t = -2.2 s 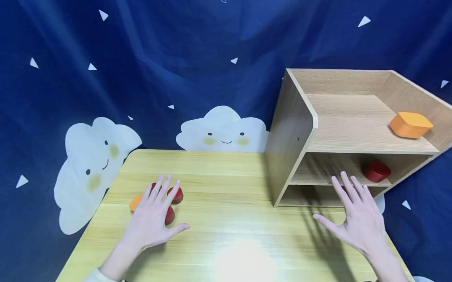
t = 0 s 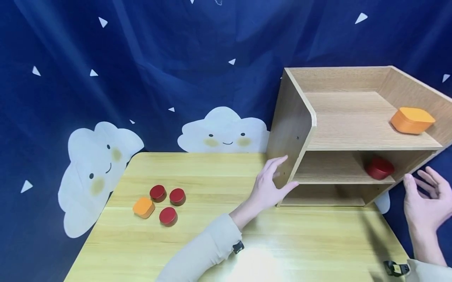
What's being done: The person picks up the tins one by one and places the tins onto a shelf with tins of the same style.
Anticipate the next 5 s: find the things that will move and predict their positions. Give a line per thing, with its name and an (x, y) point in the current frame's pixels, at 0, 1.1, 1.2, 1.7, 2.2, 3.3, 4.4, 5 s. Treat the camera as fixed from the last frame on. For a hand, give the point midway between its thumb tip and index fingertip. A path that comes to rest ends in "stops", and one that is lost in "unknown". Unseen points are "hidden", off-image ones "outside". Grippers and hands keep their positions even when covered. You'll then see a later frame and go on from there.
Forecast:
wooden shelf unit: (346, 136) (346, 136) (346, 137) (342, 136) (337, 137) (318, 138) (295, 139) (279, 139)
left hand: (293, 170) (293, 165) (293, 164) (289, 164) (284, 165) (263, 165) (241, 168) (225, 169)
right hand: (420, 173) (419, 167) (419, 166) (411, 168) (405, 170) (386, 171) (363, 173) (347, 172)

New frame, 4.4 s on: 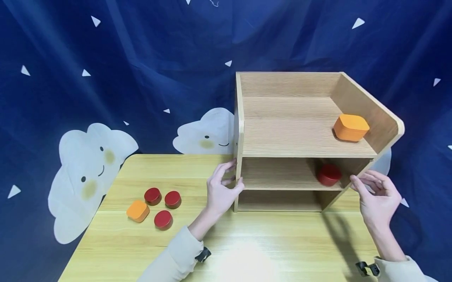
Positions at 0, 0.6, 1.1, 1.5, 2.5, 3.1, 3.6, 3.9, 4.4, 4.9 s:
wooden shelf unit: (292, 142) (276, 142) (265, 142) (254, 140) (250, 140) stops
left hand: (238, 171) (222, 172) (209, 171) (199, 171) (194, 170) (188, 180) (174, 196) (169, 205) (167, 217) (165, 219)
right hand: (359, 176) (343, 175) (329, 174) (318, 171) (310, 170) stops

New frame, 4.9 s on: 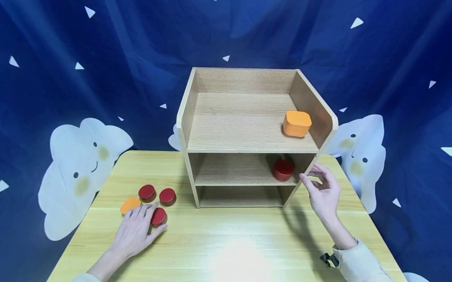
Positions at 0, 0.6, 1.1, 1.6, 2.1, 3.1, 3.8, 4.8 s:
round red tin: (158, 217) (159, 217) (159, 217) (165, 218) (177, 216) (207, 214) (229, 204) (252, 188)
left hand: (160, 216) (159, 216) (159, 217) (165, 217) (177, 215) (210, 214) (232, 202) (255, 186)

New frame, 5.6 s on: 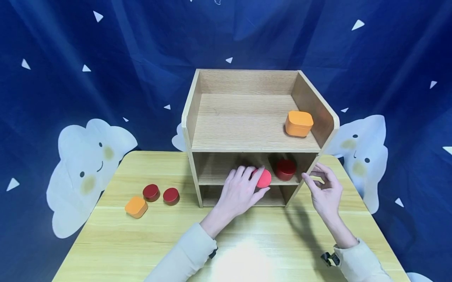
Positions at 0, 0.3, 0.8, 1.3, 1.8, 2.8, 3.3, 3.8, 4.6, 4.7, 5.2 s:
round red tin: (263, 179) (264, 176) (264, 173) (264, 172) stops
left hand: (266, 178) (266, 176) (267, 175) (267, 173) (267, 170) (262, 184) (252, 196) (240, 208) (210, 220) (206, 219) (187, 210)

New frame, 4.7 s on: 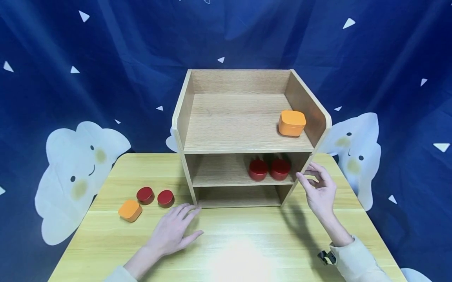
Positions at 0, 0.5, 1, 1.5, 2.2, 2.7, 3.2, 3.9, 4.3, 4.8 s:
round red tin: (166, 198) (166, 198) (166, 198) (166, 198) (166, 198) (167, 198) (168, 199) (171, 204) (175, 207) (182, 209)
left hand: (200, 221) (181, 212) (171, 206) (167, 198) (167, 197) (166, 198) (167, 199) (171, 205) (176, 207) (184, 209)

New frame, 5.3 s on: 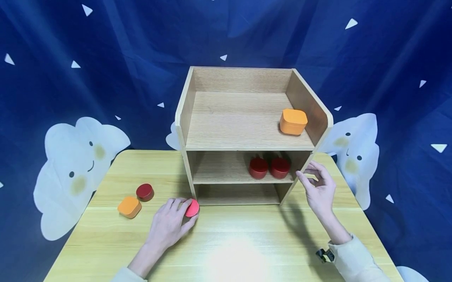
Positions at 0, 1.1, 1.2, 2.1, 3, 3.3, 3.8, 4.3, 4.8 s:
round red tin: (191, 208) (211, 205) (213, 204) (225, 197) (233, 184) (236, 181) (237, 177) (238, 175) (238, 172)
left hand: (192, 209) (212, 206) (214, 206) (226, 198) (236, 185) (238, 182) (239, 178) (240, 177) (242, 175)

